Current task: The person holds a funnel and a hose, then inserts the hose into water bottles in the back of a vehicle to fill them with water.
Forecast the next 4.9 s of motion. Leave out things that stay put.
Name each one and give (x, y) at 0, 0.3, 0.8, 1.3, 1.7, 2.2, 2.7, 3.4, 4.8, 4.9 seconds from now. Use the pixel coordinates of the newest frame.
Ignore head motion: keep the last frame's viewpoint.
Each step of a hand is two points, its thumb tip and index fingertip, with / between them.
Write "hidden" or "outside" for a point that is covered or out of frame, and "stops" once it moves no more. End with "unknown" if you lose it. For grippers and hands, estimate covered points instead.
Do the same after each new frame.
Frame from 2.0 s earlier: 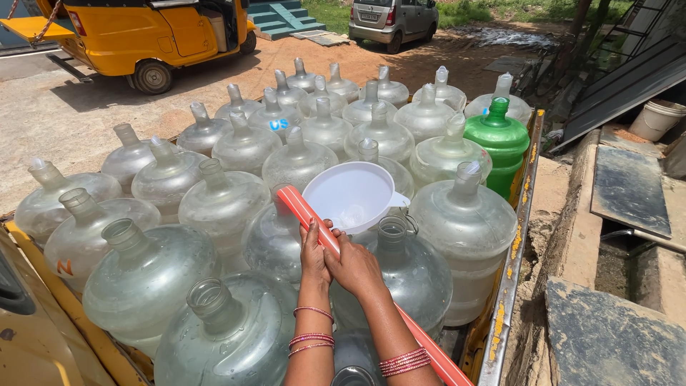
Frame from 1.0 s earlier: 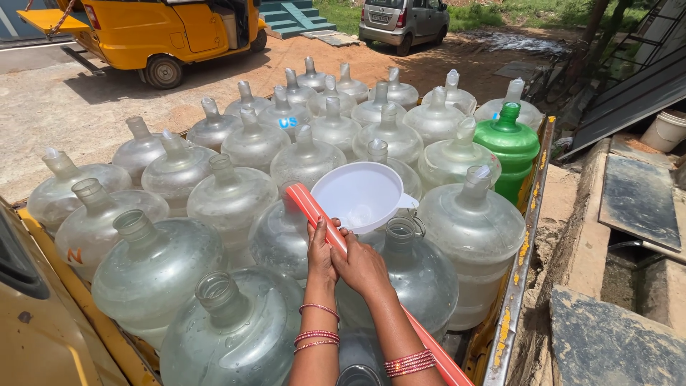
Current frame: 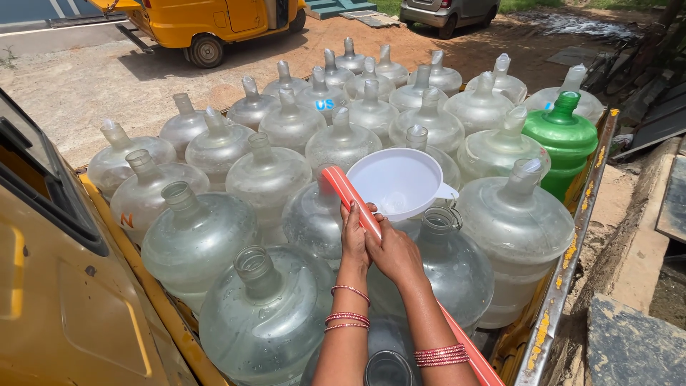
left hand: (351, 201)/(352, 190) (351, 201)/(351, 190) (352, 202)/(352, 191) (353, 200)/(354, 192) (353, 201)/(355, 193) (354, 200)/(351, 189) (359, 193)/(354, 179) (363, 192)/(354, 176) (357, 199)/(361, 190) (357, 199)/(361, 191)
right hand: (366, 233)/(380, 221) (366, 234)/(381, 222) (367, 233)/(381, 223) (369, 232)/(382, 225) (368, 232)/(383, 225) (368, 230)/(385, 220) (370, 223)/(384, 220) (372, 220)/(387, 211) (371, 228)/(386, 220) (370, 227)/(385, 224)

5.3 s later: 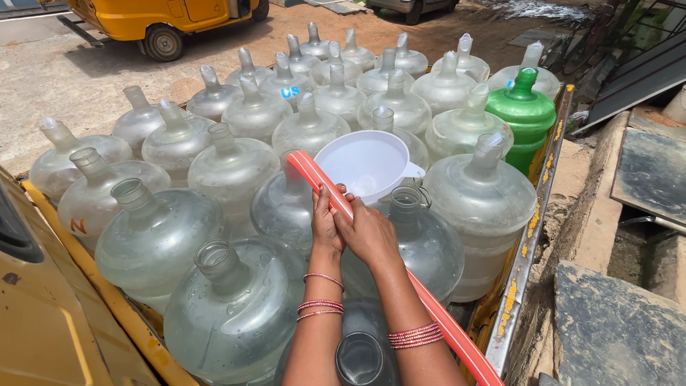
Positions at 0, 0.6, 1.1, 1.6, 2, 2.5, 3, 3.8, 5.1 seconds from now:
right hand: (338, 213)/(352, 203) (337, 213)/(352, 205) (336, 217)/(350, 204) (331, 222)/(345, 214) (333, 217)/(345, 206) (335, 218)/(344, 207) (334, 219)/(344, 211) stops

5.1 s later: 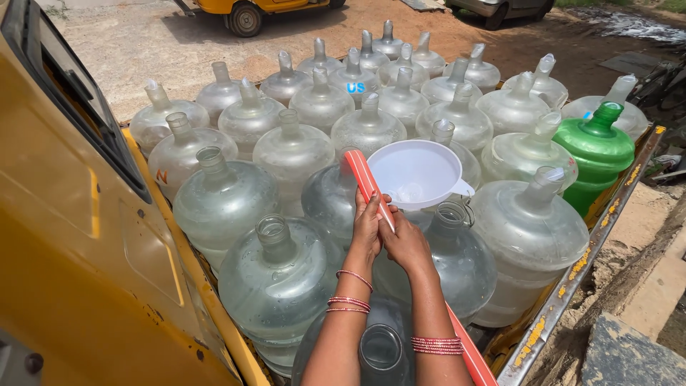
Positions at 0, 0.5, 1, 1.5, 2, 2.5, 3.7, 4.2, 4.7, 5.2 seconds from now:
red hose with white stripes: (416, 261) (404, 249) (340, 195) (367, 173) (361, 192) (354, 201) (353, 212) (353, 218) (348, 222) (343, 213)
small clear plastic bottle cover: (550, 175) (550, 175) (550, 175) (550, 175) (550, 175) (550, 175) (550, 175) (550, 175) (550, 175) (550, 156)
left hand: (376, 192)/(367, 180) (378, 188)/(367, 177) (286, 109)/(273, 100) (331, 97)/(326, 95) (308, 121)/(315, 125) (322, 170)/(333, 170) (327, 168)/(324, 163) (327, 170)/(323, 166) (326, 175)/(318, 169) (325, 174)/(318, 169)
right hand: (380, 218)/(386, 217) (384, 227)/(391, 238) (312, 150)/(310, 175) (339, 124)/(340, 142) (322, 135)/(323, 152) (350, 218)/(364, 190) (352, 190)/(339, 205) (351, 198)/(342, 211) (426, 163)/(430, 153) (529, 145)/(547, 140)

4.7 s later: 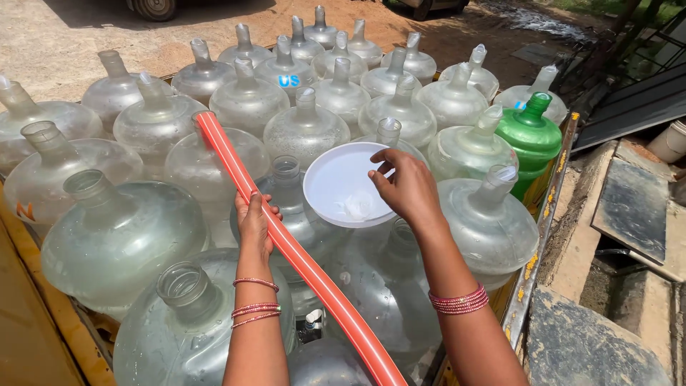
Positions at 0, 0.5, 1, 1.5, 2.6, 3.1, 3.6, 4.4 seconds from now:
red hose with white stripes: (287, 246) (280, 236) (277, 232) (287, 236) (280, 247) (282, 247) (289, 255) (276, 259)
left hand: (256, 193)/(247, 184) (255, 191)/(246, 184) (257, 195)/(247, 187) (259, 189)/(254, 181) (245, 181)/(246, 176) (254, 190)/(250, 184) (259, 190)/(259, 187) (247, 195)/(247, 194)
right hand: (375, 177)/(379, 165) (476, 152)/(492, 146) (390, 126)/(388, 122) (324, 167)/(332, 151) (276, 228)/(261, 231) (279, 235)/(270, 230) (279, 235)/(275, 228) (268, 240)/(263, 239)

